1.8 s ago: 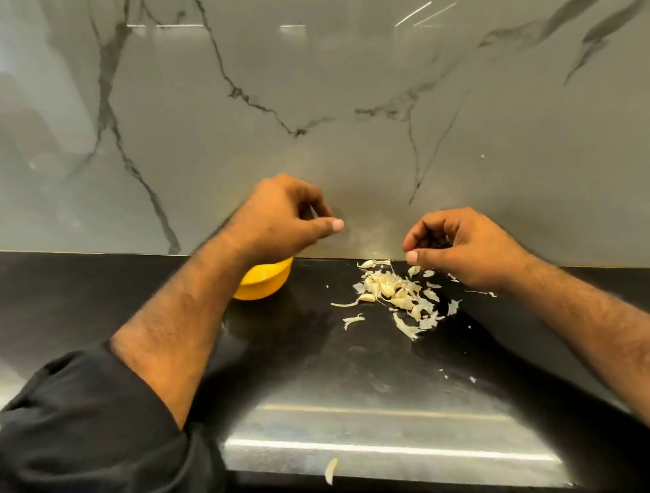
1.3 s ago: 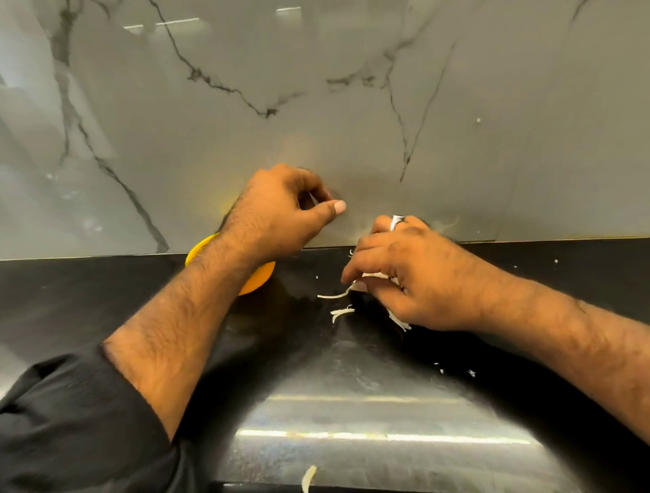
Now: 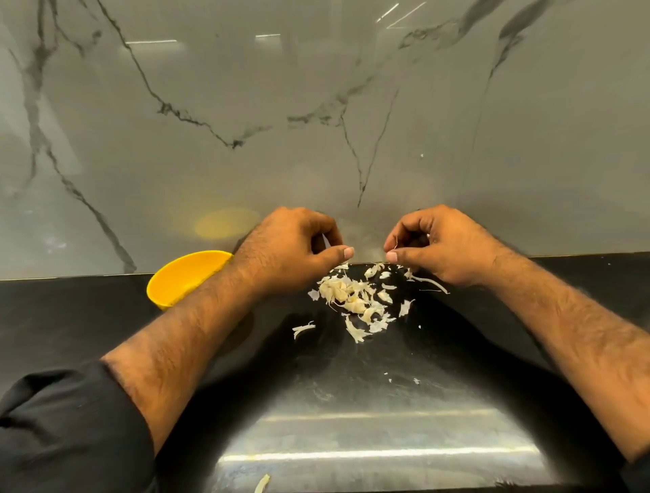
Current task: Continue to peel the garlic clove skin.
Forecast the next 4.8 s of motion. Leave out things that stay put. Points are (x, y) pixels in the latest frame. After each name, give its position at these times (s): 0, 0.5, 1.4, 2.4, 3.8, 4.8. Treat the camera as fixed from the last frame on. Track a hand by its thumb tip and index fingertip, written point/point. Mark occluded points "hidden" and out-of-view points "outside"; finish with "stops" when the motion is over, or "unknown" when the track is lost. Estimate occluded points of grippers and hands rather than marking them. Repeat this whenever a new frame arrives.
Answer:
small garlic clove: hidden hidden hidden (394, 272) (374, 242) (359, 243)
left hand: (354, 245)/(339, 246) (365, 245)/(351, 250) (362, 247)/(347, 251) (365, 254)/(349, 255) (358, 248)/(357, 246) (348, 249)/(347, 257)
right hand: (388, 257)/(388, 251) (385, 286)/(382, 279) (398, 278)/(393, 270) (398, 268)/(394, 270) (386, 255)/(378, 237) (366, 254)/(363, 245)

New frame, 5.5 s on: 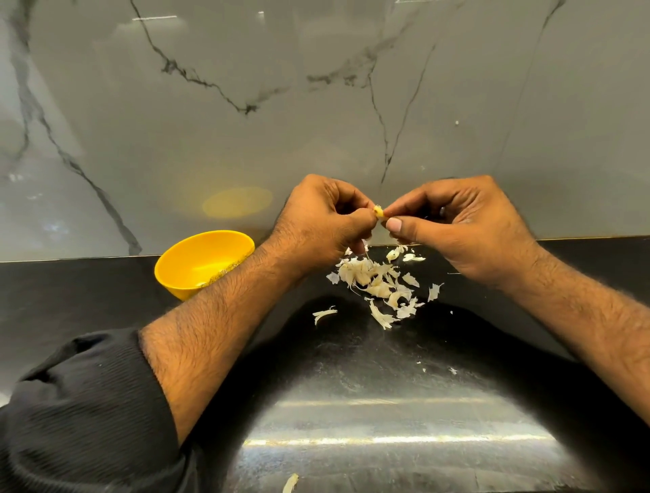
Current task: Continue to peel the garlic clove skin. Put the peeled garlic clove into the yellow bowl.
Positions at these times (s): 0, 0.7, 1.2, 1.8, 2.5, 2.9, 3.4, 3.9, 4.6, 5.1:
small garlic clove: (379, 212) (396, 210) (397, 211) (414, 202) (420, 213) (405, 220) (390, 231) (218, 275) hidden hidden
left hand: (371, 214)/(371, 220) (381, 213)/(380, 218) (378, 218)/(377, 221) (379, 226)/(379, 226) (382, 240)/(392, 232) (381, 225)/(375, 217) (291, 206)/(292, 196) (204, 177)/(200, 177) (305, 197)/(304, 198) (347, 217)/(343, 215)
right hand: (394, 225)/(390, 215) (402, 227)/(398, 213) (407, 208)/(402, 208) (422, 209)/(402, 198) (421, 221)/(411, 212) (414, 227)/(406, 226) (396, 231)/(391, 229) (225, 239)/(232, 236) (376, 237)/(377, 236) (365, 294)/(364, 284)

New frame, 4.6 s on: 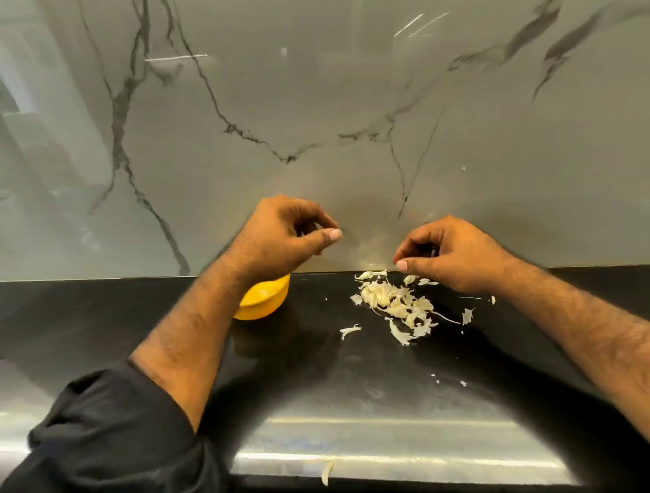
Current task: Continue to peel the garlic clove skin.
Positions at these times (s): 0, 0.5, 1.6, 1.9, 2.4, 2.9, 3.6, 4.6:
curved garlic clove: hidden (395, 312) (399, 255) (392, 251) (387, 250) (390, 247) (388, 244) (399, 245)
left hand: (335, 231)/(333, 231) (370, 248)/(366, 245) (386, 255)/(379, 258) (380, 260)/(377, 259) (373, 252)/(379, 254) (378, 248)/(378, 250) (378, 249)/(381, 251) (385, 299)/(373, 288)
right hand: (395, 265)/(395, 264) (386, 314)/(384, 305) (412, 264)/(407, 250) (409, 264)/(406, 251) (394, 265)/(395, 258) (394, 264)/(396, 245) (402, 248)/(393, 244) (413, 253)/(399, 252)

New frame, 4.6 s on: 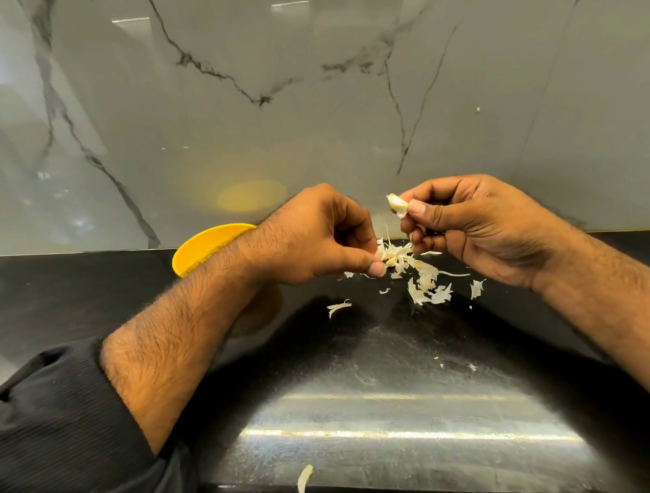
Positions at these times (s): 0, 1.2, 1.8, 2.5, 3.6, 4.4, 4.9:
curved garlic clove: (397, 204) (392, 223) (388, 225) (435, 253) (451, 177) (438, 212) (418, 208)
left hand: (380, 270)/(366, 258) (377, 228)/(375, 229) (373, 227)/(370, 220) (396, 225)/(394, 211) (407, 220)/(399, 220) (400, 216)/(391, 215) (411, 211)/(404, 208)
right hand: (414, 214)/(397, 213) (406, 225)/(398, 234) (401, 229)/(395, 218) (437, 246)/(430, 246) (444, 186)/(457, 183) (437, 217)/(438, 215) (432, 214)/(421, 213)

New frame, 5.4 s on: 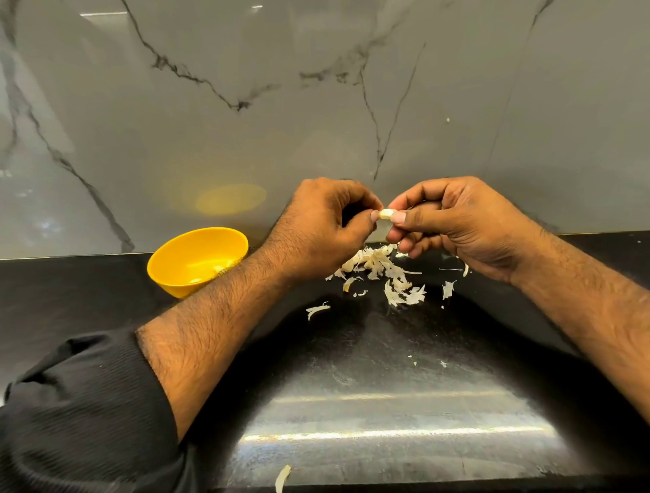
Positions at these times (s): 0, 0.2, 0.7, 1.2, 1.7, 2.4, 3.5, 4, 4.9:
left hand: (370, 211)/(377, 212) (367, 207)/(374, 207) (372, 208)/(374, 212) (380, 216)/(376, 210) (382, 224)/(377, 211) (374, 225)/(378, 217) (373, 224)/(373, 212) (388, 229)/(380, 225) (371, 220)/(376, 215)

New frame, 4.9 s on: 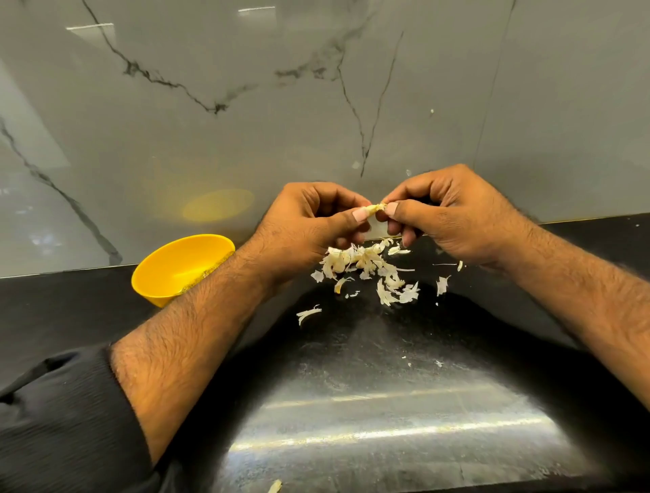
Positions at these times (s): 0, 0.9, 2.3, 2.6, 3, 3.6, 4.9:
curved garlic clove: (374, 209) (366, 190) (373, 195) (374, 196) (375, 193) (372, 186) (374, 211)
left hand: (358, 218)/(363, 213) (353, 206)/(367, 218) (360, 201)/(360, 208) (359, 205)/(359, 214) (355, 207)/(369, 214) (356, 204)/(364, 209) (356, 211)/(358, 217)
right hand: (390, 206)/(381, 216) (394, 207)/(386, 221) (393, 199)/(382, 214) (394, 198)/(384, 212) (391, 202)/(384, 218) (386, 207)/(384, 196) (382, 217)/(378, 220)

